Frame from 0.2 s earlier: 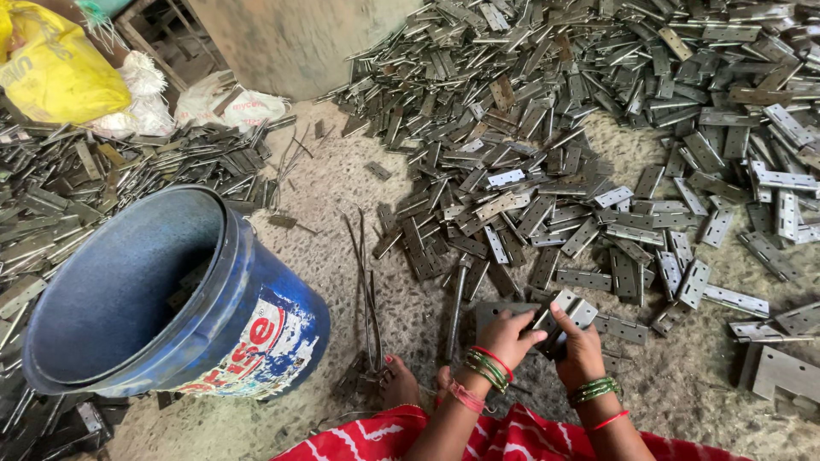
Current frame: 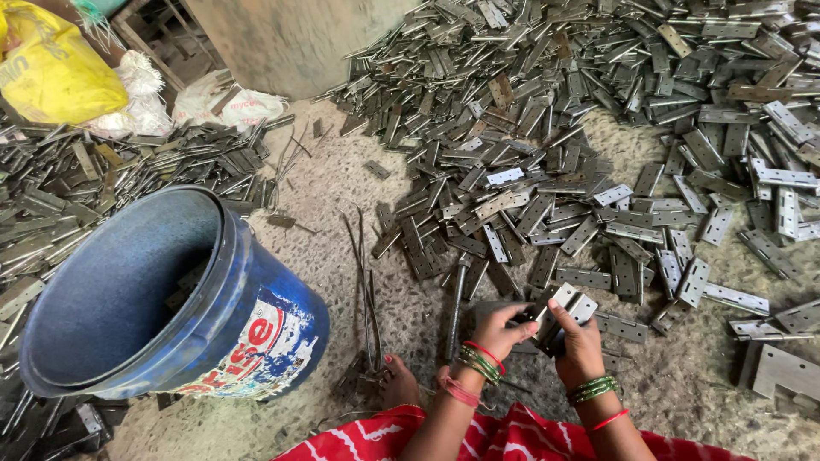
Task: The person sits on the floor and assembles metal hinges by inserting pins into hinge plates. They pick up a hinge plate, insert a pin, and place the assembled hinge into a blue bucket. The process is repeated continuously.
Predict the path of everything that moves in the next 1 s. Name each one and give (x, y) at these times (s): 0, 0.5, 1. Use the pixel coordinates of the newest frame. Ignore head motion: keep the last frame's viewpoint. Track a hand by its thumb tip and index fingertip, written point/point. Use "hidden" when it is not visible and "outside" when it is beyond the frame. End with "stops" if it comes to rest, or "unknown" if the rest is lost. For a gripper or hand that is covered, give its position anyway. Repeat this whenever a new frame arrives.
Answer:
left hand: (539, 326)/(537, 309) (527, 314)/(523, 303) (523, 321)/(526, 302)
right hand: (558, 305)/(565, 299) (557, 306)/(570, 296) (544, 307)/(545, 301)

